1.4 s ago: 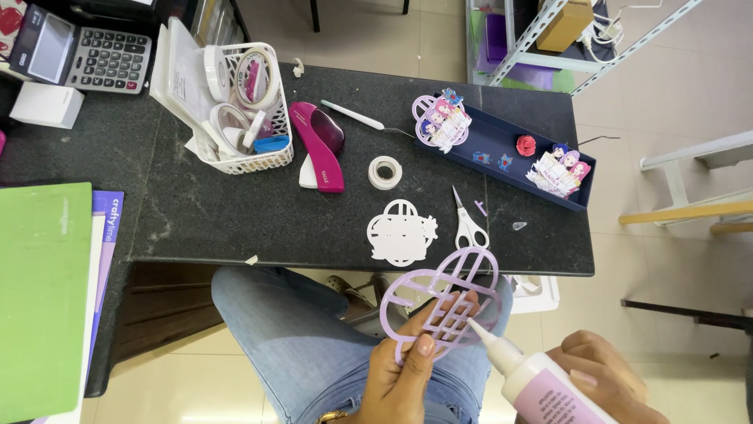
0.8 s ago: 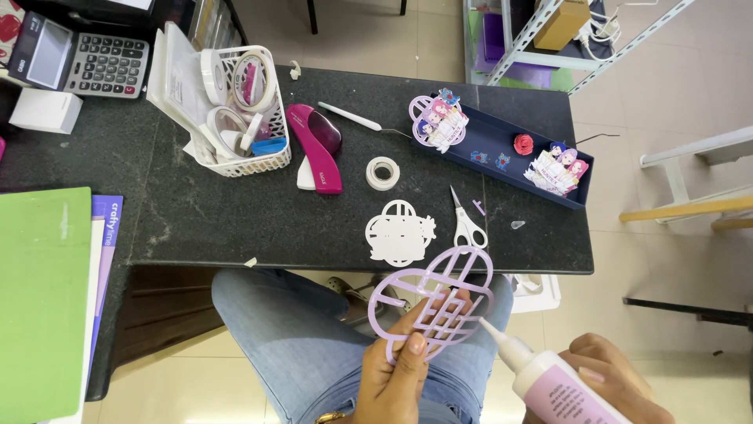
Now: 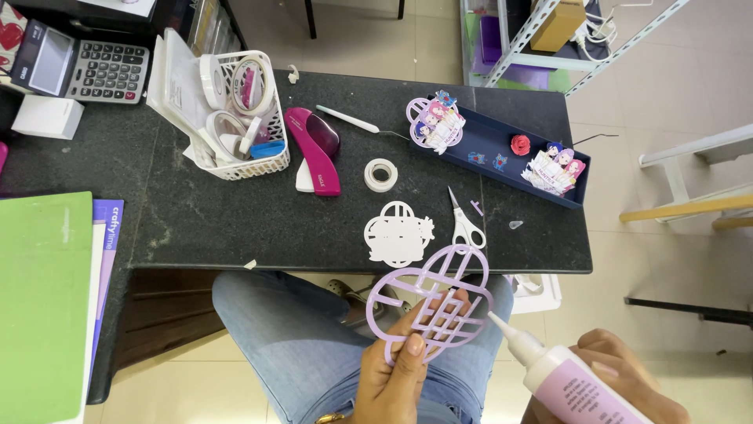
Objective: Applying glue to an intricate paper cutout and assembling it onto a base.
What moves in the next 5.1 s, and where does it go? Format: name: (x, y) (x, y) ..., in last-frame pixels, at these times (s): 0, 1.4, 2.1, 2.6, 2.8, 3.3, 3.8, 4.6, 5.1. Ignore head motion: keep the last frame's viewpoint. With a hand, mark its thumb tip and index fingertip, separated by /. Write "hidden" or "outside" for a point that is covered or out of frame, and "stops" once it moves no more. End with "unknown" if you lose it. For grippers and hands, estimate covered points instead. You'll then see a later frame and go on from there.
purple lattice paper cutout: (431, 304) (442, 317) (456, 325) (459, 329) (465, 344) (473, 346) (469, 346) (465, 356) (466, 357)
glue bottle with purple label: (565, 384) (572, 382) (567, 382) (578, 374) (537, 379) (535, 386) (529, 391) (558, 384) (564, 387)
left hand: (419, 342)/(438, 297) (431, 350)/(454, 304) (443, 363)/(458, 322) (440, 341)/(439, 294) (446, 349)/(457, 299) (446, 353)/(455, 302) (447, 351)/(455, 300) (445, 357)/(456, 307) (444, 359)/(456, 309)
right hand: (555, 392)/(565, 381) (570, 386)/(577, 381) (575, 380)/(564, 357) (570, 364)/(572, 358) (516, 414)/(524, 360) (527, 390)/(541, 369) (533, 365)/(540, 366) (573, 382)/(574, 375) (579, 389)/(571, 372)

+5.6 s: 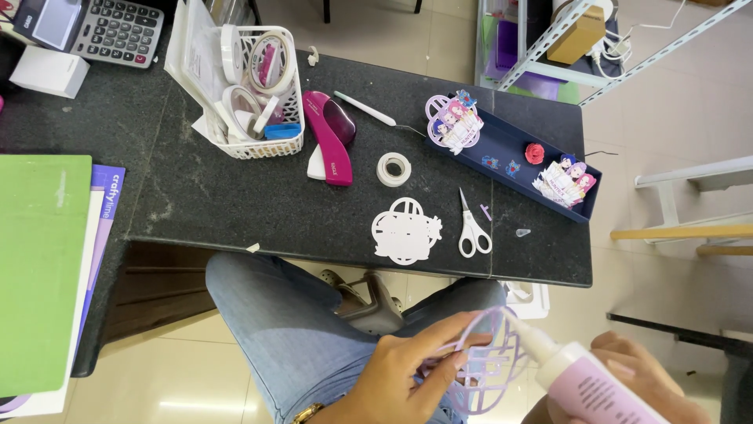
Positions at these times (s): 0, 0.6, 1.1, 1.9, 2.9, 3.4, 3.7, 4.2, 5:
purple lattice paper cutout: (484, 359) (470, 276) (477, 279) (479, 283) (481, 293) (475, 287) (474, 284) (476, 286) (461, 275)
glue bottle with purple label: (581, 385) (543, 390) (520, 386) (526, 385) (530, 389) (526, 391) (531, 391) (528, 394) (536, 393)
left hand: (462, 357)/(477, 312) (436, 311)/(454, 278) (435, 322)/(461, 289) (432, 321)/(464, 293) (443, 332)/(478, 295) (438, 333)/(469, 293) (432, 328)/(465, 292) (432, 330)/(468, 295) (417, 319)/(443, 284)
right hand: (582, 384)/(585, 387) (534, 393)/(541, 380) (504, 402)/(523, 376) (509, 413)/(526, 380) (539, 387)/(543, 379) (530, 391)/(543, 384) (518, 415)/(540, 387) (515, 411)/(534, 385) (531, 416)/(540, 386)

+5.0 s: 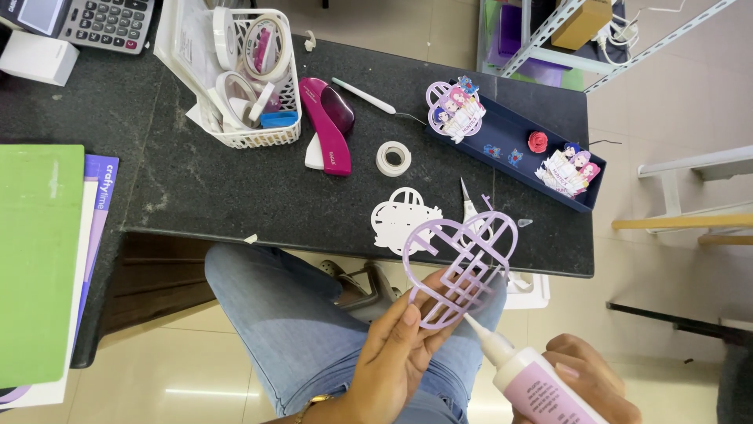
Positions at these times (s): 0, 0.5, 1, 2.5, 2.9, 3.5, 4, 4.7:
purple lattice paper cutout: (460, 267) (465, 270) (462, 269) (458, 266) (447, 262) (447, 268) stops
glue bottle with purple label: (535, 384) (543, 376) (529, 383) (526, 388) (553, 397) (551, 393) (547, 388) (555, 383)
left hand: (414, 313)/(442, 277) (419, 316)/(449, 279) (415, 310)/(443, 271) (409, 311)/(437, 271) (404, 308)/(428, 272) (402, 319)/(426, 281) (403, 326)/(428, 287) (407, 323)/(432, 286)
right hand: (529, 406)/(539, 377) (538, 375)/(551, 359) (527, 399)/(539, 375) (523, 391)/(540, 380) (546, 395)/(548, 376) unknown

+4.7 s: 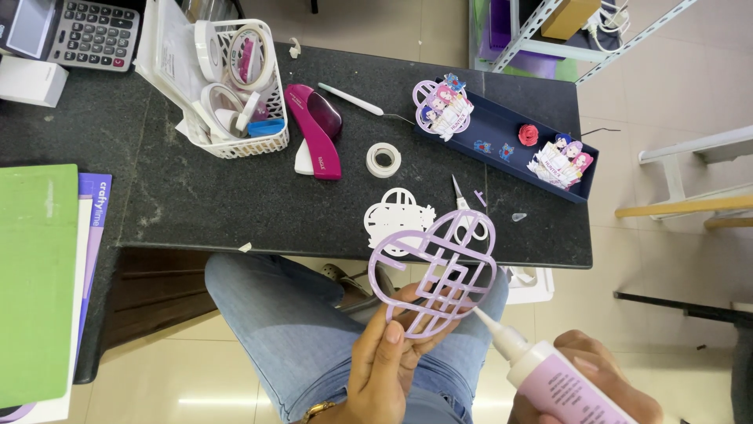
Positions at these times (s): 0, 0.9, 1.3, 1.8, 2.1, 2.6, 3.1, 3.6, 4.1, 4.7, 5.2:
purple lattice paper cutout: (434, 274) (439, 277) (450, 279) (464, 313) (425, 333) (424, 300) (440, 301) (451, 299) (464, 335) (464, 337) (465, 343)
glue bottle with purple label: (549, 380) (555, 378) (593, 366) (674, 341) (542, 321) (512, 306) (525, 313) (590, 326) (521, 397) (501, 395) (489, 410)
left hand: (395, 328)/(420, 289) (401, 333)/(427, 287) (409, 330)/(433, 289) (420, 315)/(453, 311) (408, 301)/(430, 313) (375, 260)/(417, 268) (388, 274)/(415, 282) (402, 301)/(423, 300) (428, 332)/(448, 326) (429, 335)/(449, 328) (427, 338)/(448, 334)
right hand: (539, 380)/(550, 381) (612, 366)/(595, 381) unknown

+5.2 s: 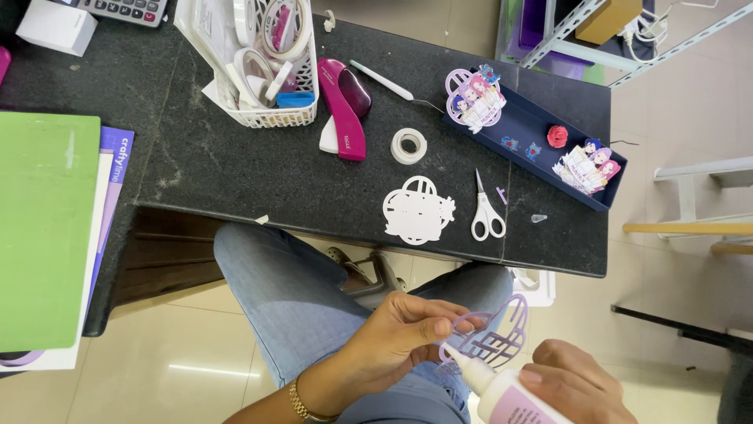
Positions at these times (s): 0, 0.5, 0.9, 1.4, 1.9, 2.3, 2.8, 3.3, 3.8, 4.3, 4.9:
purple lattice paper cutout: (487, 336) (490, 336) (491, 328) (494, 327) (493, 330) (455, 296) (371, 250) (369, 245) (417, 276) (449, 294) (448, 306)
glue bottle with purple label: (518, 404) (538, 396) (532, 396) (541, 396) (555, 394) (706, 389) (610, 250) (601, 237) (592, 225) stops
left hand: (450, 328)/(469, 325) (457, 334)/(474, 327) (460, 339)/(470, 328) (461, 343)/(471, 331) (458, 342)/(469, 333) (418, 317)/(431, 307) (327, 280)/(341, 271) (338, 291)/(347, 277) (358, 314)/(385, 297) (387, 306)/(398, 307) (387, 309)/(400, 314)
right hand: (503, 396)/(509, 373) (521, 402)/(537, 352) (531, 374)/(536, 372) (532, 387)/(543, 361) (540, 392)/(555, 381) (707, 391)/(672, 368) (604, 254)/(609, 242) (574, 230)/(571, 221) (534, 238)/(526, 220) (437, 303)/(419, 293) (440, 329)/(417, 330)

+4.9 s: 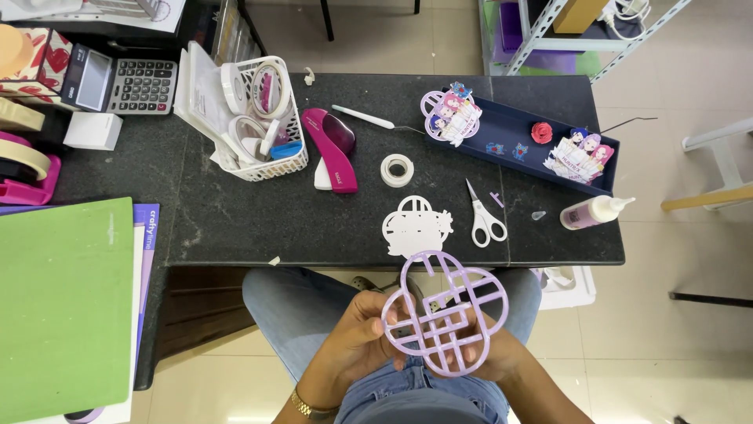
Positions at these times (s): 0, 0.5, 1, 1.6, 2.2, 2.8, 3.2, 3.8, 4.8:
purple lattice paper cutout: (445, 313) (459, 336) (421, 298) (441, 260) (449, 255) (448, 255) (449, 255) (452, 257) (433, 303)
left hand: (381, 324)/(396, 326) (380, 328)/(402, 332) (368, 260)/(372, 257) (352, 271)/(355, 286) (423, 280)/(417, 282) (424, 272)/(419, 269) (424, 271)/(418, 271) (422, 266)/(422, 274) (430, 264)/(419, 275)
right hand: (445, 337)/(424, 341) (469, 340)/(449, 356) (457, 310)/(459, 308) (467, 275)/(471, 273) (461, 280)/(463, 279) (459, 280)/(462, 280) (458, 283)/(462, 281) (463, 278)/(467, 285) (481, 303)/(463, 297)

